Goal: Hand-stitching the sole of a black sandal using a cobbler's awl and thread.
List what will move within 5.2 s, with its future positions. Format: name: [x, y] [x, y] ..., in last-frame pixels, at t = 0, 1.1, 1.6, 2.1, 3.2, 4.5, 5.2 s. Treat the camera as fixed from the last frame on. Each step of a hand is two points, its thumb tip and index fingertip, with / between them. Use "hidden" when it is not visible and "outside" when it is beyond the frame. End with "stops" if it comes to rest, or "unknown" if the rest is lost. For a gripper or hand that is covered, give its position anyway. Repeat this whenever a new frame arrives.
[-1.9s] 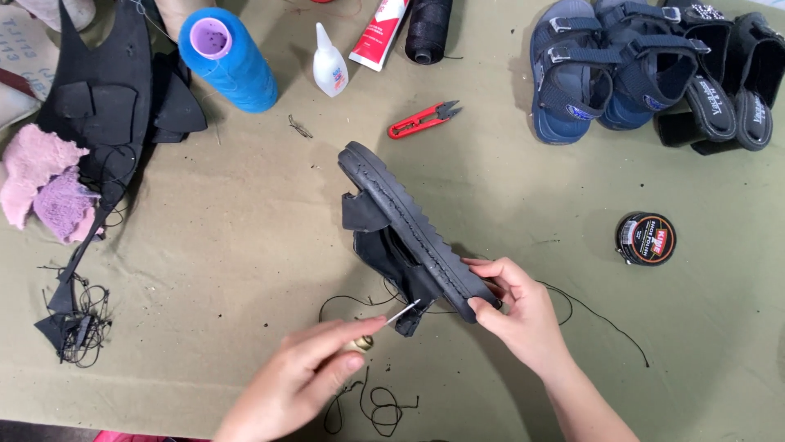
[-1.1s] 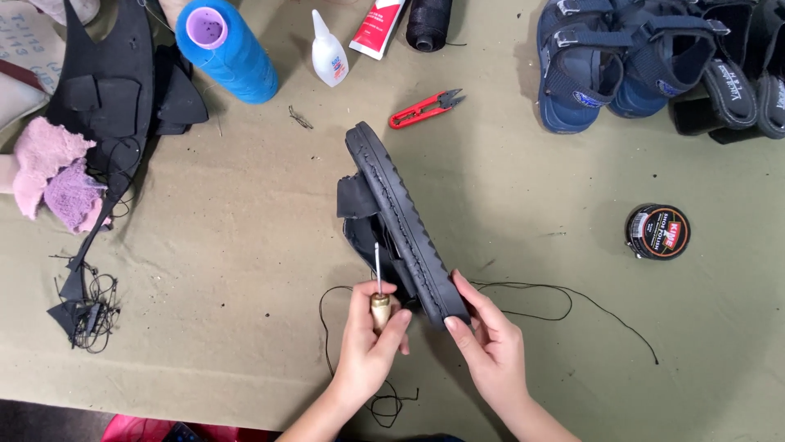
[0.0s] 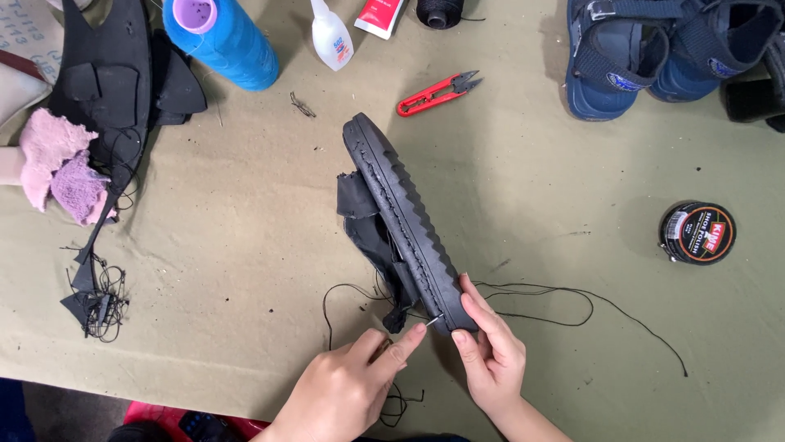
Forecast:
black sandal: [396, 230] [397, 229] [433, 220] [403, 218] stops
wooden-handled awl: [399, 340] [401, 343] [404, 335] [375, 368] [378, 332] [370, 321] [360, 308]
left hand: [382, 365]/[418, 327] [401, 376]/[409, 332] [405, 349]/[416, 303] [375, 383]/[370, 324] [377, 366]/[381, 317] [339, 353]/[370, 311] [338, 325]/[375, 306]
right hand: [458, 333]/[463, 300] [458, 332]/[463, 300] [441, 342]/[460, 305] [394, 332]/[406, 292] [394, 331]/[410, 295] [392, 332]/[406, 292] [391, 332]/[405, 292]

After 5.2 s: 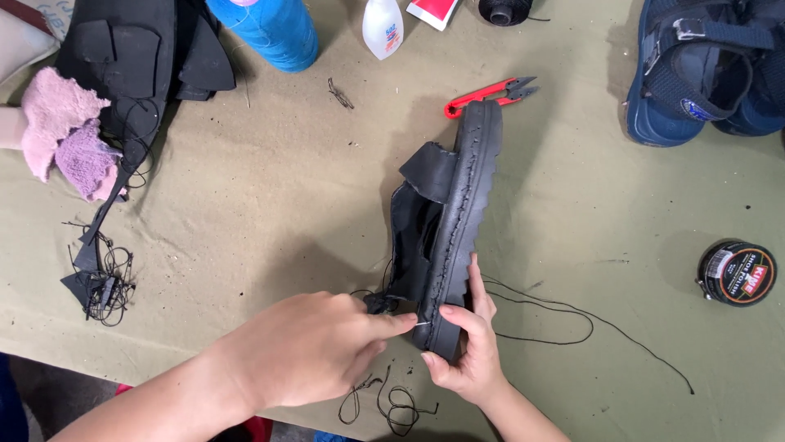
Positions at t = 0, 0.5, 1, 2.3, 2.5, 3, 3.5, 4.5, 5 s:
black sandal: [446, 228] [448, 227] [447, 227] [450, 225] [447, 225] [439, 222] [454, 235] [438, 245] [444, 247]
wooden-handled awl: [399, 327] [384, 316] [378, 314] [379, 299] [386, 306] [459, 364] hidden hidden hidden
left hand: [377, 345]/[413, 325] [367, 350]/[412, 317] [356, 350]/[407, 315] [362, 306]/[419, 311] [375, 316]/[413, 313] [443, 326]/[468, 269] [352, 297]/[374, 294] unknown
right hand: [425, 352]/[442, 310] [427, 351]/[442, 311] [426, 351]/[442, 312] [430, 353]/[453, 306] [430, 353]/[454, 303] [431, 347]/[454, 321] [429, 352]/[453, 302] [436, 369]/[466, 313] [441, 367]/[466, 314]

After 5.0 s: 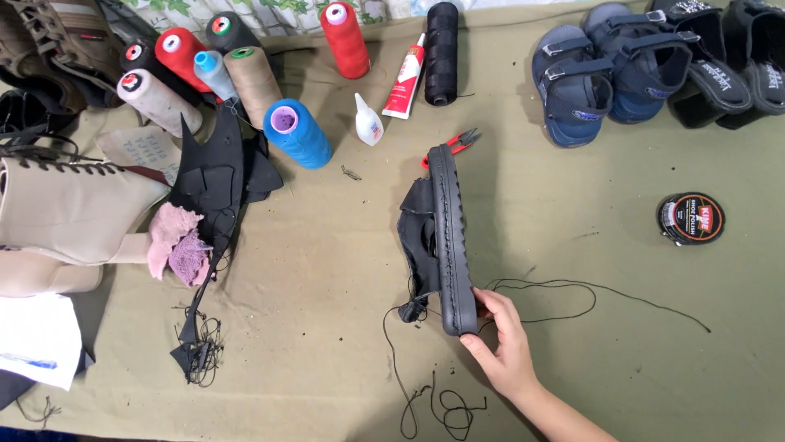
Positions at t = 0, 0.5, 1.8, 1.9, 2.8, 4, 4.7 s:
black sandal: [439, 241] [456, 240] [515, 224] [515, 224] [515, 224] [503, 227] [500, 238]
wooden-handled awl: hidden [385, 397] [484, 284] [480, 283] [475, 285] [451, 292] hidden
long black thread: [592, 287] [592, 287] [725, 300] [743, 299] [729, 306] [735, 318] [735, 318]
right hand: [465, 333]/[474, 292] [491, 330]/[491, 296] outside [725, 371]/[737, 339] [548, 301]/[559, 333] [510, 293]/[540, 268] [541, 303]/[566, 261]

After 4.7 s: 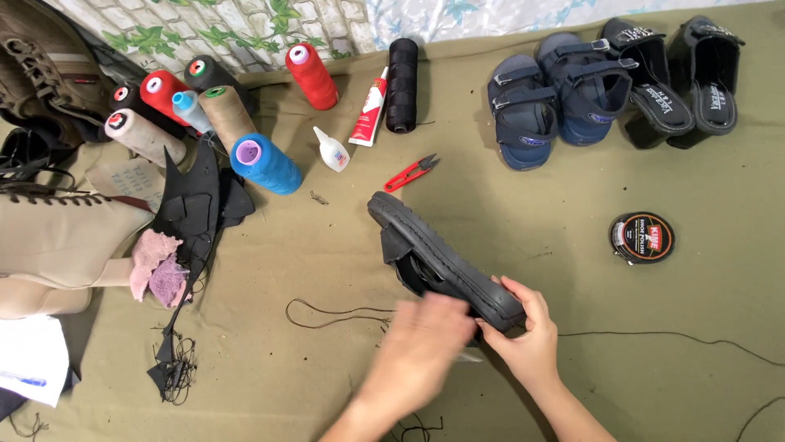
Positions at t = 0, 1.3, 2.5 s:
black sandal: [442, 260] [473, 236] [426, 339]
left hand: [433, 339]/[455, 318] [376, 287]/[385, 255] [370, 371]/[376, 331]
right hand: [480, 323]/[502, 283] [513, 286]/[531, 289] [490, 383]/[500, 351]

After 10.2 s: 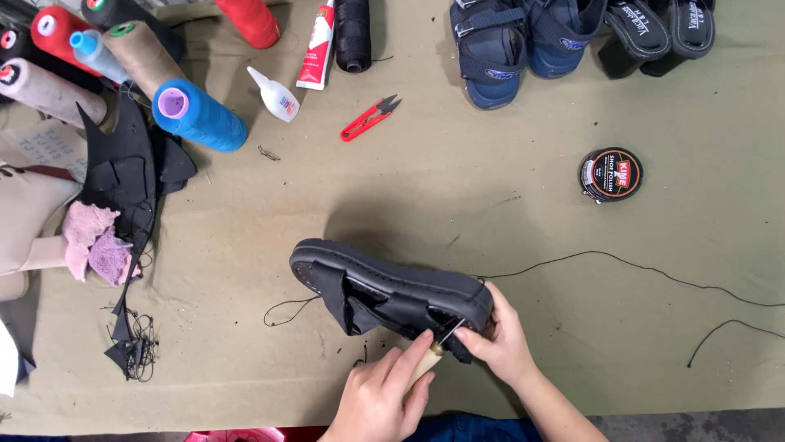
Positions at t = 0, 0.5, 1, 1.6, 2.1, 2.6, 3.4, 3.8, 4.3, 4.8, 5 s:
black sandal: [389, 292] [390, 286] [387, 294] [389, 298] [389, 300] [386, 303] [381, 321] [381, 320] [382, 319] [386, 315] [391, 296]
wooden-handled awl: [434, 351] [440, 341] [422, 352] [415, 354] [412, 361] [414, 369] [415, 382] [417, 378] [418, 377] [422, 374] [431, 353]
left hand: [426, 371]/[425, 335] [431, 362]/[430, 325] [412, 372]/[414, 335] [409, 375]/[408, 338] [406, 379]/[405, 344] [410, 387]/[410, 353] [419, 393]/[415, 365] [421, 391]/[416, 363] [422, 392]/[418, 363] [426, 388]/[421, 356] [429, 372]/[427, 336]
right hand: [454, 327]/[457, 287] [458, 319]/[460, 277] [447, 340]/[452, 295] [444, 343]/[448, 295] [448, 352]/[447, 299] [454, 360]/[447, 308] [460, 370]/[437, 317] [461, 367]/[438, 314] [461, 367]/[440, 314] [465, 362]/[446, 308] [462, 343]/[469, 297]

